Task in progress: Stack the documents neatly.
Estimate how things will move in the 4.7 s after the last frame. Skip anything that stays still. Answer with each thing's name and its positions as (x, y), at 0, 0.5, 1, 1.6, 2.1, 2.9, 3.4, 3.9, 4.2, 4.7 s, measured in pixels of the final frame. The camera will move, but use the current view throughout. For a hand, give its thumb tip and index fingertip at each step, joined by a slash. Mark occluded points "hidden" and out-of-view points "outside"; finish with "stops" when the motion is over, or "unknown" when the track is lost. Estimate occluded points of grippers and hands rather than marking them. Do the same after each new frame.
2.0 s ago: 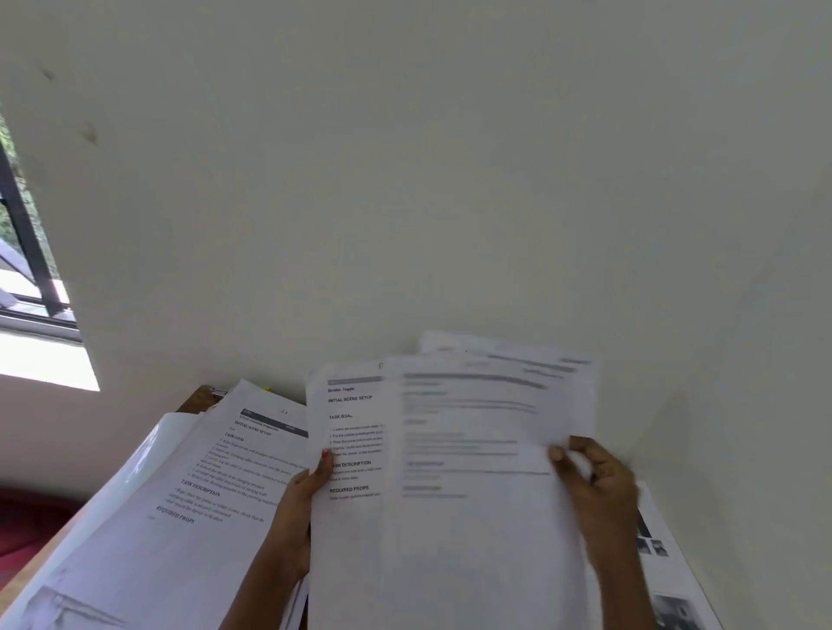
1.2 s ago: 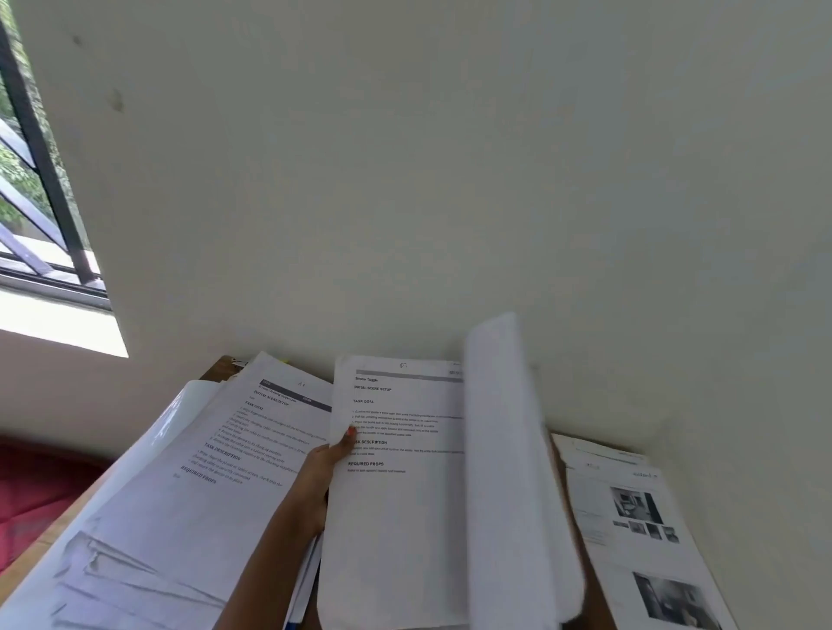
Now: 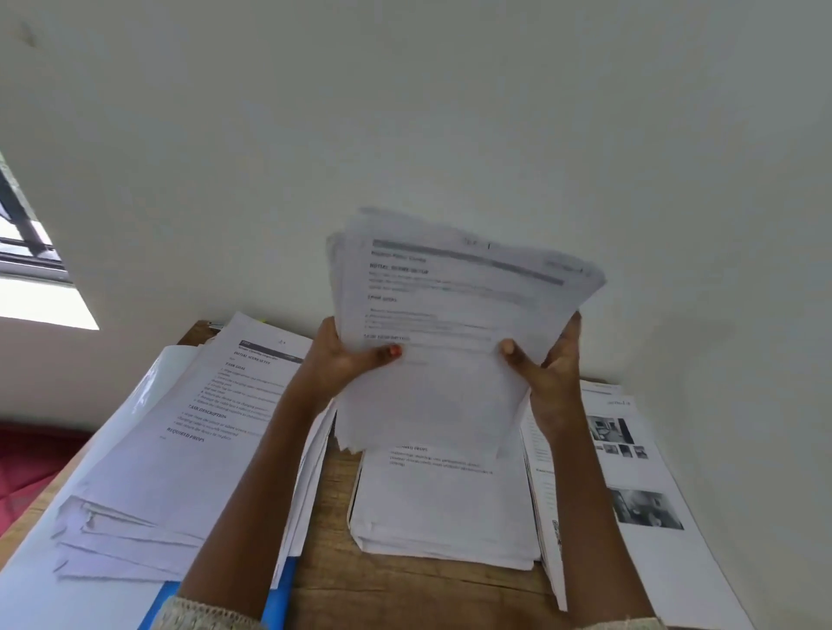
stack of printed documents: (445, 344) (442, 346) (416, 378) (399, 400) (408, 401) (397, 382) (403, 375) (395, 394) (399, 404) (400, 404)
left hand: (404, 352)/(399, 320) (404, 363)/(393, 341) (398, 360)/(407, 317) (378, 355)/(394, 362) (356, 365)/(370, 369) (333, 368)/(366, 367) (357, 353)/(368, 368) (372, 348)/(380, 377) (362, 356)/(375, 381) (381, 365)/(385, 389)
right hand: (496, 342)/(538, 302) (474, 367)/(491, 344) (452, 351)/(437, 335) (377, 409)/(420, 335) (483, 381)/(508, 331) (447, 392)/(452, 353) (466, 393)/(464, 368) (390, 402)/(421, 354) (426, 371)/(424, 371) (388, 398)/(433, 364)

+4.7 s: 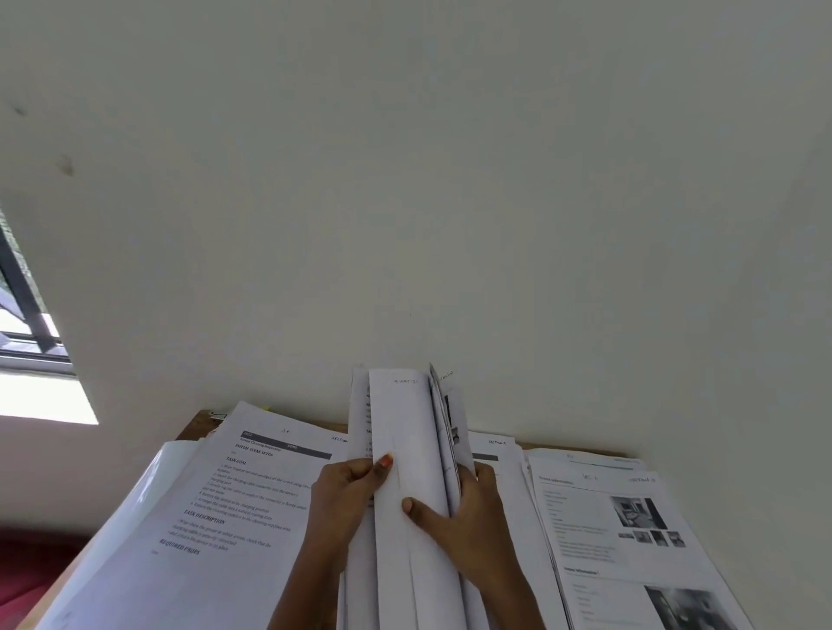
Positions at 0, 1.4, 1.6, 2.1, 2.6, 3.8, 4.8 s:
stack of printed documents: (410, 500) (432, 497) (431, 496) (433, 483) (419, 485) (433, 518) (419, 490)
sheet with photos and QR code: hidden hidden hidden hidden (561, 225) hidden (461, 470)
left hand: (389, 457)/(393, 484) (342, 488)/(369, 482) (326, 493)/(364, 458) (328, 495)/(365, 464) (336, 506)/(357, 471) (355, 494)/(378, 485) (367, 433)/(376, 455)
right hand: (397, 496)/(442, 452) (497, 459)/(469, 459) (482, 458)/(453, 463) (448, 379)/(453, 414) (650, 247)/(625, 217) (506, 438)/(491, 422) (494, 448)/(448, 461)

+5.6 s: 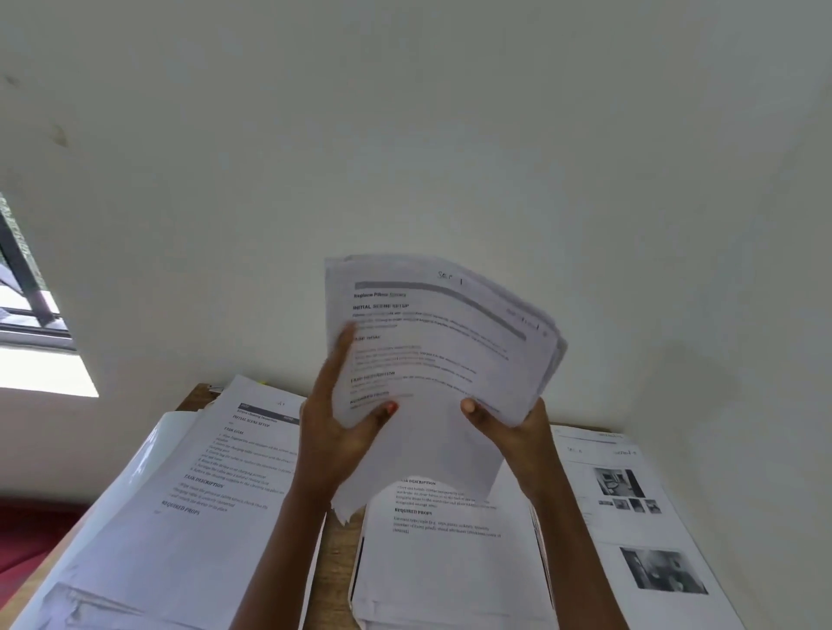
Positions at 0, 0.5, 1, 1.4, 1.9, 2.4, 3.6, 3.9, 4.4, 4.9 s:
stack of printed documents: (432, 379) (426, 406) (423, 569) (422, 587) (427, 564) (423, 577) (416, 568) stops
left hand: (395, 404)/(353, 328) (392, 417)/(379, 392) (393, 560)/(390, 514) (394, 499)/(347, 425) (394, 497)/(356, 424) (395, 498)/(360, 432) (383, 505)/(372, 499) (384, 506)/(371, 505) (393, 498)/(356, 451) (374, 505)/(362, 496)
right hand: (462, 409)/(479, 379) (473, 378)/(471, 375) (489, 472)/(500, 467) (488, 491)/(495, 484) (478, 458)/(493, 460) (502, 475)/(492, 458) (496, 450)/(493, 441) (481, 467)/(491, 451) (487, 478)/(493, 478) (470, 442)/(472, 427)

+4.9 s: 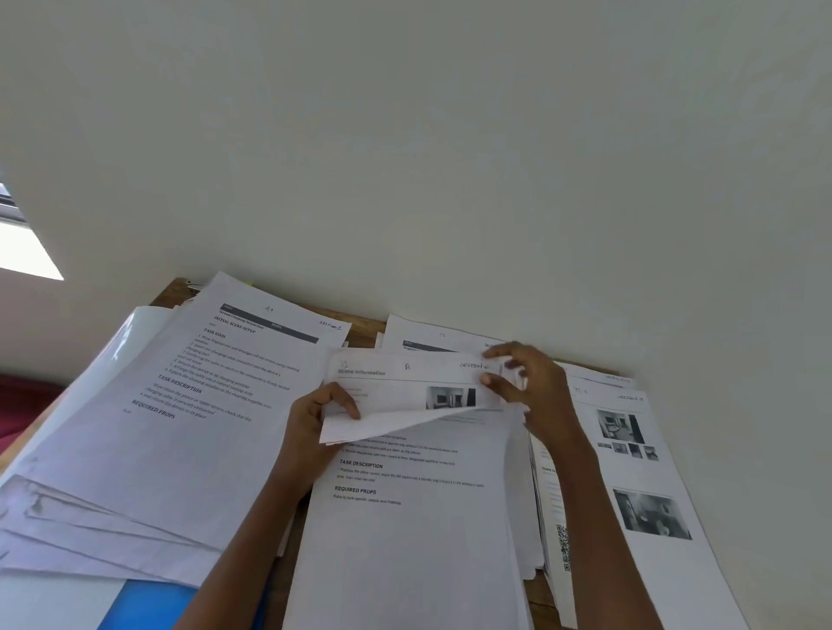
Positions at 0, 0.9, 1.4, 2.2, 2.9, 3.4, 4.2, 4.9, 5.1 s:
left hand: (368, 430)/(355, 420) (378, 430)/(360, 418) (376, 423)/(363, 408) (376, 421)/(337, 368) (366, 432)/(368, 424) (376, 424)/(342, 363) (377, 430)/(368, 421) stops
right hand: (479, 375)/(484, 359) (428, 379)/(430, 353) (425, 385)/(439, 384) (443, 404)/(436, 403) (427, 388)/(428, 367) (437, 406)/(443, 422) (436, 391)/(436, 364) (433, 393)/(433, 353) (432, 387)/(433, 353)

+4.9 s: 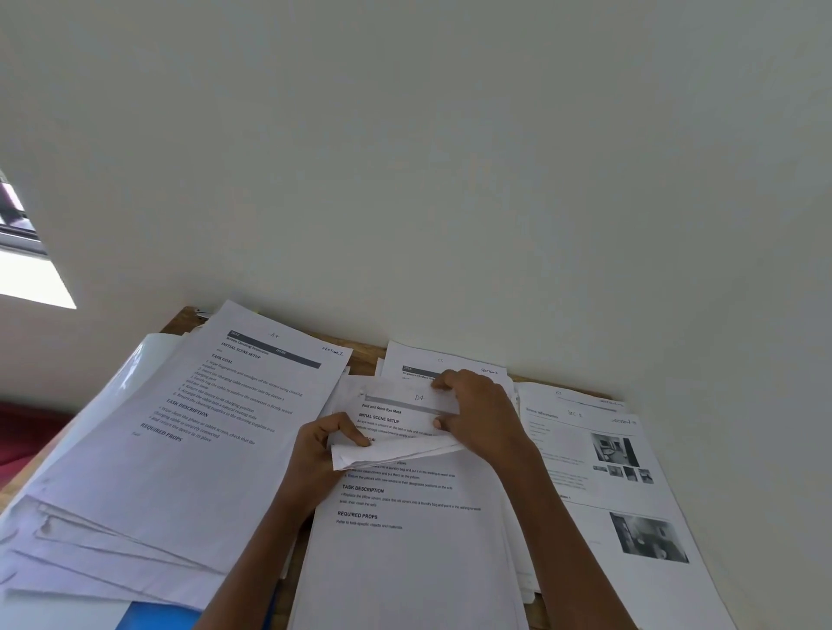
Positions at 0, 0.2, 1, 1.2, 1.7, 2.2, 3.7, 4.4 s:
left hand: (379, 457)/(368, 445) (373, 454)/(368, 445) (376, 448)/(368, 440) (374, 447)/(368, 439) (376, 450)/(367, 442) (378, 455)/(367, 445) (367, 448)/(370, 450) (374, 447)/(377, 430)
right hand: (432, 416)/(432, 377) (431, 410)/(432, 377) (428, 413)/(435, 382) (434, 404)/(433, 376) (434, 405)/(432, 385) (434, 403)/(433, 381) (435, 401)/(430, 379) (437, 417)/(445, 414)

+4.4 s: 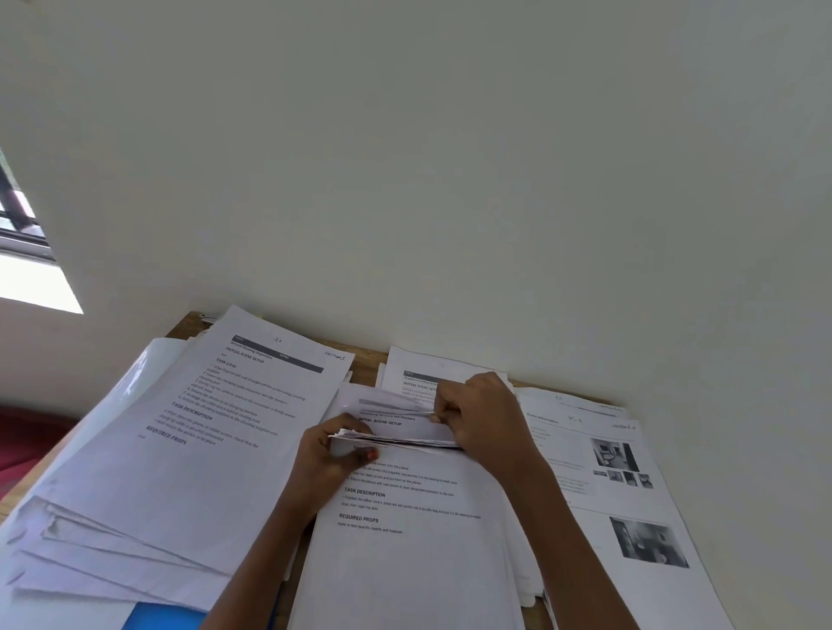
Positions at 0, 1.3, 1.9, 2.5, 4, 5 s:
stack of printed documents: (411, 517) (410, 518) (411, 518) (409, 521) (469, 400) (430, 372)
left hand: (377, 450)/(379, 433) (382, 449)/(376, 426) (383, 446)/(366, 405) (377, 453)/(373, 439) (438, 393)/(429, 354) (384, 382)/(380, 349)
right hand: (439, 421)/(447, 418) (427, 398)/(430, 406) (436, 428)/(437, 431) (430, 402)/(433, 398) (512, 413)/(513, 369) (466, 384)/(473, 359)

